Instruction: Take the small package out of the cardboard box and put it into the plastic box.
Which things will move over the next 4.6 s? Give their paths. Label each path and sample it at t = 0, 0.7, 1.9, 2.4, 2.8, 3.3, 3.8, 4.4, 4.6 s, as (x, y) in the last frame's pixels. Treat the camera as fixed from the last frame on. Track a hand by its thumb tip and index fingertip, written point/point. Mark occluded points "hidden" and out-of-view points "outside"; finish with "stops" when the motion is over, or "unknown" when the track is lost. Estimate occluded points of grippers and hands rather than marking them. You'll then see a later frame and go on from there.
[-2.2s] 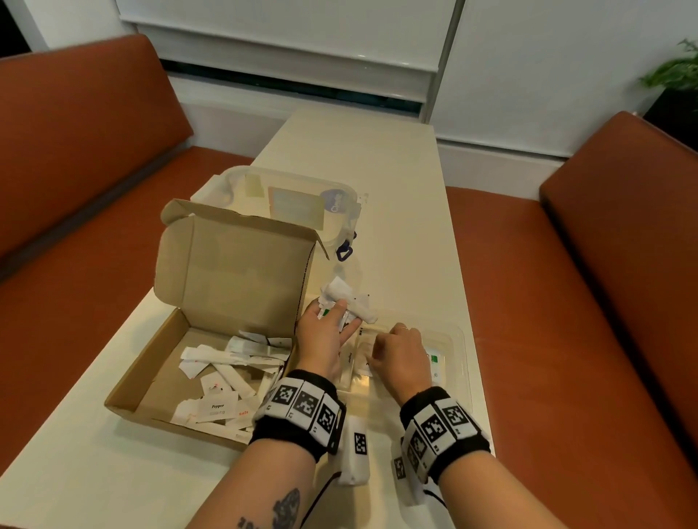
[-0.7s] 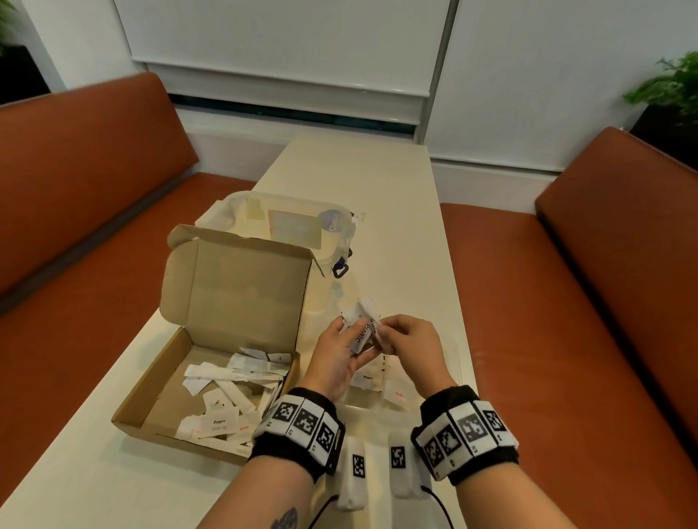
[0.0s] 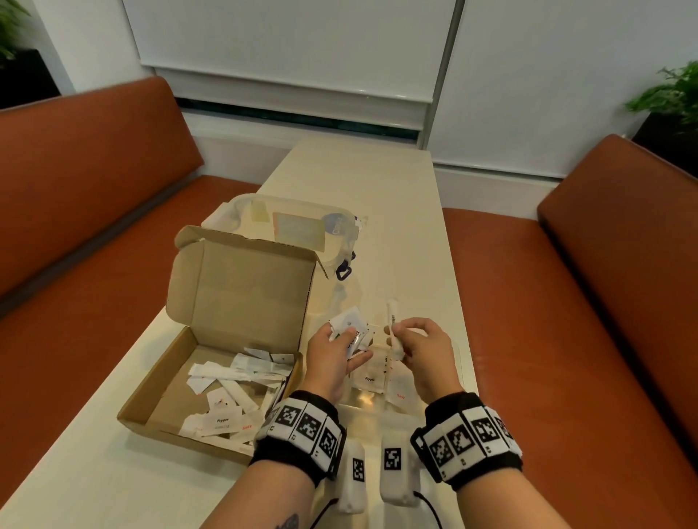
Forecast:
bunch of small white packets: (351, 328) (349, 320) (331, 302) (365, 327) (388, 343) (385, 340) (394, 342) (381, 343) (382, 342)
white stick packet: (394, 326) (376, 337) hidden hidden hidden hidden hidden hidden hidden
white and green Stevia packet: hidden hidden (326, 310) (363, 330) (392, 354) (399, 365) (410, 374) (426, 379) (425, 388)
left hand: (353, 328)/(353, 320) (352, 321)/(352, 309) (334, 306)/(335, 289) (375, 331)/(374, 317) (404, 351)/(399, 337) (392, 346)/(392, 334) (400, 345)/(403, 335) (385, 345)/(385, 329) (385, 343)/(382, 327)
right hand: (394, 328)/(398, 324) (373, 338)/(381, 337) (337, 357)/(336, 358) (381, 324)/(382, 324) (403, 344)/(410, 345) (408, 354)/(412, 337) (412, 363)/(411, 358) (446, 387)/(430, 388) (440, 385)/(435, 394)

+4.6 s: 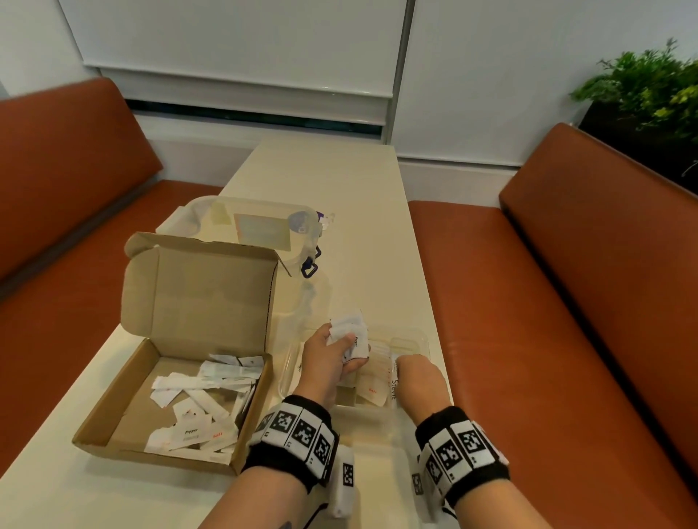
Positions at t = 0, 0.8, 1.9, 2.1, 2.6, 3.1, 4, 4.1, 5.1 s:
bunch of small white packets: (350, 336) (333, 336) (298, 332) (299, 333) (320, 338) (322, 345) (310, 341) (307, 342) (302, 340)
small white pepper packet: hidden (341, 347) (336, 364) (336, 364) hidden hidden hidden hidden hidden
small white pepper packet: hidden hidden hidden hidden (324, 331) (342, 333) (327, 335) (326, 335) (334, 366)
left hand: (353, 336)/(350, 321) (338, 334)/(338, 320) (301, 332)/(300, 319) (300, 332)/(301, 320) (324, 339)/(324, 325) (325, 341)/(320, 326) (319, 332)/(309, 321) (316, 332)/(307, 321) (300, 337)/(293, 325)
right hand: (409, 372)/(403, 382) (349, 344)/(354, 345) (347, 366)/(342, 365) (344, 365)/(341, 359) (336, 321)/(334, 333) (345, 340)/(349, 344) (336, 336)/(339, 333) (338, 333)/(338, 330) (343, 371)/(341, 373)

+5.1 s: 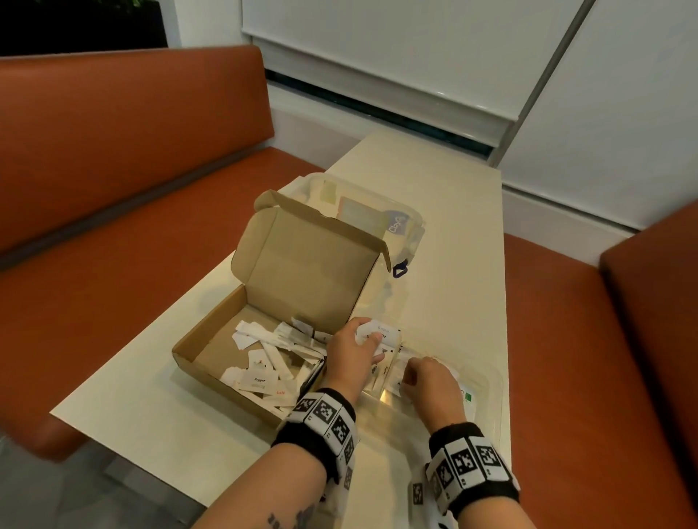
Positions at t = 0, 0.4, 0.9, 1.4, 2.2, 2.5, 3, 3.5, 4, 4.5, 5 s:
bunch of small white packets: (377, 335) (377, 337) (379, 341) (390, 347) (375, 341) (377, 342) (388, 351) (399, 342) (382, 336) (377, 342) (377, 342)
small white pepper packet: (383, 334) (389, 338) (405, 347) (415, 346) (398, 380) (398, 378) (403, 383) (409, 388) (409, 388) hidden hidden
small white pepper packet: hidden hidden hidden hidden hidden hidden (394, 350) (426, 361) (414, 370) (400, 379) (401, 375)
left hand: (377, 332)/(373, 318) (381, 334)/(379, 323) (389, 341)/(393, 327) (401, 351)/(401, 341) (369, 335)/(386, 324) (373, 335)/(390, 325) (403, 356)/(399, 341) (411, 345)/(415, 335) (380, 332)/(395, 324) (376, 338)/(393, 332) (375, 340)/(393, 332)
right hand: (406, 379)/(404, 381) (405, 341)/(401, 353) (415, 334)/(404, 329) (423, 346)/(428, 344) (403, 375)/(399, 375) (404, 379)/(404, 380) (414, 349)/(411, 354) (444, 359)/(444, 360) (425, 374)/(424, 377) (413, 374)/(413, 376) (411, 378)/(409, 375)

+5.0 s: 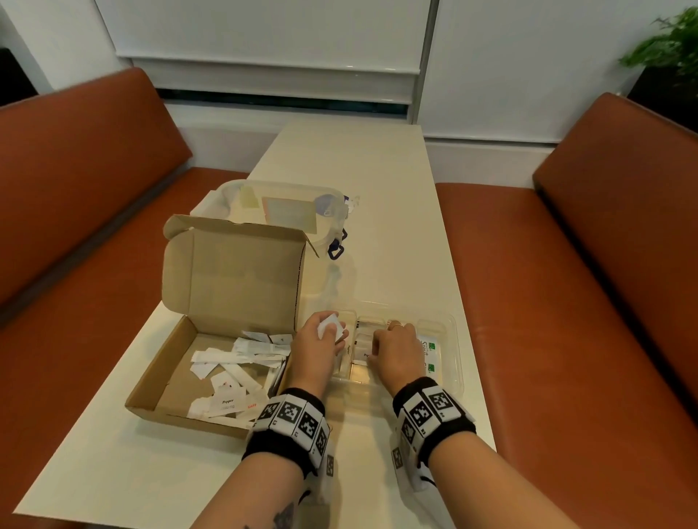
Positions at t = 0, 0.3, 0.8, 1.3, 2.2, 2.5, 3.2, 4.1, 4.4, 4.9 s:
bunch of small white packets: (330, 326) (336, 329) (343, 320) (358, 334) (333, 327) (336, 328) hidden hidden hidden hidden
small white pepper packet: hidden (342, 330) (379, 323) (384, 329) (365, 350) (364, 348) (369, 355) hidden hidden hidden
small white pepper packet: hidden hidden hidden hidden (332, 328) (335, 328) (361, 326) (365, 349) stops
left hand: (329, 325)/(341, 312) (344, 327)/(344, 314) (358, 319)/(357, 307) (369, 326)/(376, 322) (333, 319)/(341, 308) (332, 320)/(343, 310) (359, 314)/(361, 307) (310, 345)/(325, 302) (310, 344)/(323, 302) (329, 315)/(333, 302)
right hand: (375, 347)/(373, 345) (366, 335)/(369, 335) (393, 319)/(390, 320) (379, 307)/(373, 305) (373, 338)/(366, 338) (373, 343)/(370, 345) (363, 314)/(360, 312) (375, 338)/(367, 339) (370, 347)/(365, 346) (358, 339)/(359, 333)

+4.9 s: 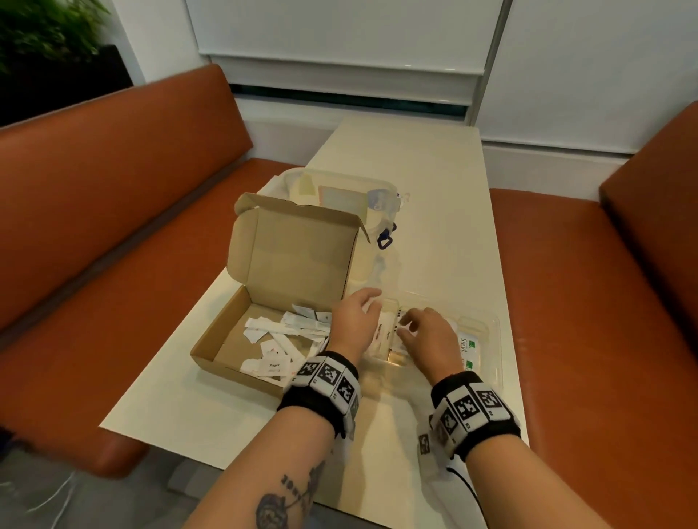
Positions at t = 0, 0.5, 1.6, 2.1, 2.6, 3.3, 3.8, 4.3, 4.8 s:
bunch of assorted white sachets: hidden (303, 323) (312, 311) (312, 311) (311, 334) (284, 326) (277, 316) (268, 304) (272, 297)
white sugar stick packet: hidden hidden hidden hidden hidden (299, 318) (302, 306) (305, 293) (291, 295)
left hand: (375, 298)/(379, 288) (290, 344)/(292, 338) (324, 333)/(323, 312) (320, 338)/(322, 314) (314, 345)/(315, 333) (291, 322)/(298, 312) (279, 305)/(284, 302) (267, 296)/(281, 291) (280, 286)/(285, 286)
right hand: (400, 326)/(401, 321) (327, 317)/(325, 318) (324, 329)/(318, 328) (328, 330)/(321, 331) (322, 334)/(316, 334) (299, 314)/(297, 302) (316, 302)/(309, 307) (326, 289)/(321, 292) (302, 300)/(301, 299)

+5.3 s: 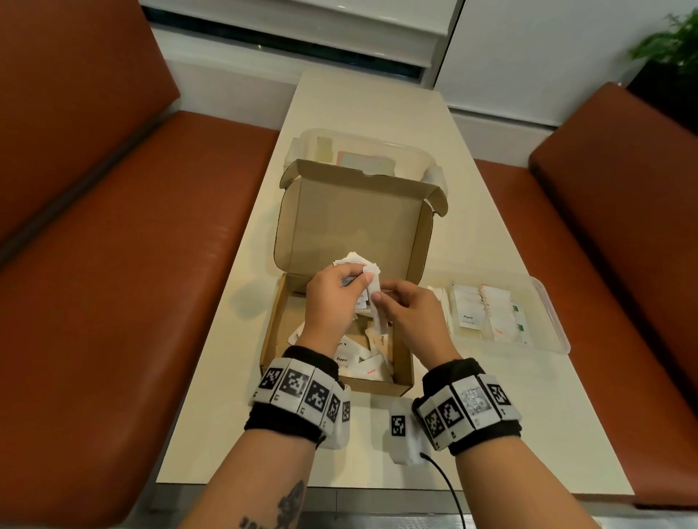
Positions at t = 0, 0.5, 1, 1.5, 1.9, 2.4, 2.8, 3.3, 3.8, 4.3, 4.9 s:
bunch of assorted white sachets: (354, 277) (361, 277) (373, 276) (375, 277) (380, 278) (454, 291) (482, 297) (485, 290) (463, 290) (458, 284) (452, 279)
white sugar stick packet: (376, 298) (383, 297) (468, 278) (430, 308) (432, 307) hidden hidden hidden hidden hidden hidden
small white pepper packet: hidden hidden hidden hidden hidden (471, 284) (502, 293) (507, 279) (485, 300) (471, 304) (462, 309)
left hand: (367, 269)/(362, 261) (365, 264)/(370, 264) (375, 268)/(383, 263) (375, 272)/(372, 245) (381, 272)/(379, 245) (463, 287)/(456, 247) (494, 290)/(483, 267) (491, 274)/(497, 266) (473, 285)/(483, 283) (462, 273)/(467, 266) (457, 268)/(465, 260)
right hand: (375, 291)/(372, 285) (379, 295)/(381, 296) (469, 277)/(466, 278) (441, 300)/(440, 302) (434, 302)/(441, 307) (477, 263)/(471, 272) (507, 296)/(504, 278) (512, 284)/(519, 286) (488, 298)/(487, 288) (475, 306)/(475, 306) (471, 311)/(470, 311)

